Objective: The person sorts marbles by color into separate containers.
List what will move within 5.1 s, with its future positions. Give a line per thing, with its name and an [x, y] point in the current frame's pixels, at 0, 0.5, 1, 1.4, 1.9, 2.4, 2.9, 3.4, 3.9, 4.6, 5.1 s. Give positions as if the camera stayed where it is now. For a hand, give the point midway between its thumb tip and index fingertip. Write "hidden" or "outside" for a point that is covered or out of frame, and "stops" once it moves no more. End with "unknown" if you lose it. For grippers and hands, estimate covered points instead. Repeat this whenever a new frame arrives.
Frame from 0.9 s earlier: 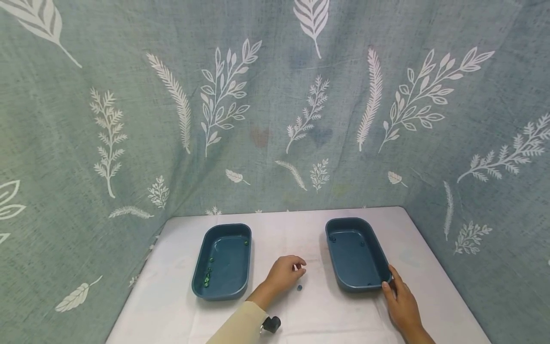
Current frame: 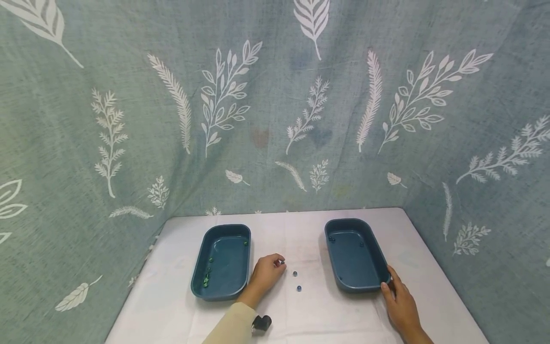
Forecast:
blue marble: [281, 262] [281, 263] [282, 263] [283, 264] [289, 263] [292, 256] [300, 250] [310, 249] [318, 249] [328, 248] [331, 250]
left hand: [275, 263] [274, 263] [273, 264] [275, 265] [281, 263] [284, 256] [292, 249] [301, 247] [309, 249] [318, 249] [321, 251]

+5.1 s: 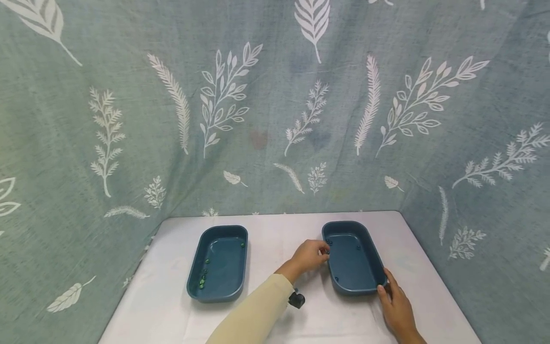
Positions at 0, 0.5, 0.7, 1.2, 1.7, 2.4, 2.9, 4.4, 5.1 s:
left hand: [319, 253] [321, 253] [320, 253] [320, 253] [309, 257] [290, 269] [280, 274] [285, 276] [285, 271]

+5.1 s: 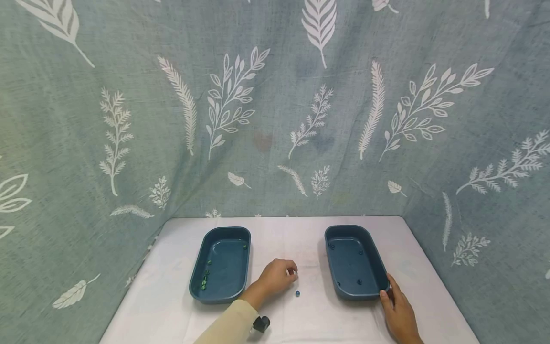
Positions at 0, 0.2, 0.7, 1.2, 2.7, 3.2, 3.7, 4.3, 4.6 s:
blue marble: [295, 272] [295, 269] [300, 263] [307, 258] [328, 252] [333, 254] hidden hidden hidden
left hand: [287, 274] [288, 271] [292, 262] [298, 258] [318, 254] stops

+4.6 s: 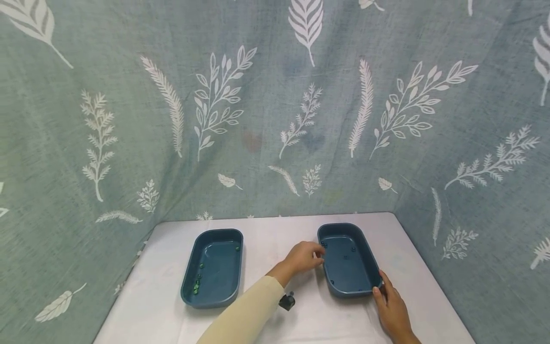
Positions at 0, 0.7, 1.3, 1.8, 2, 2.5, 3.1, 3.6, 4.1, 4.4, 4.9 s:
blue marble: [291, 294] [291, 294] [291, 294] [291, 293] [291, 293] [291, 292] [291, 291] [291, 289] [297, 277] [300, 274] [309, 259]
left hand: [313, 257] [296, 270] [285, 282] [283, 289] [283, 291] [283, 293] [283, 295] [283, 290] [288, 278] [292, 274] [300, 260]

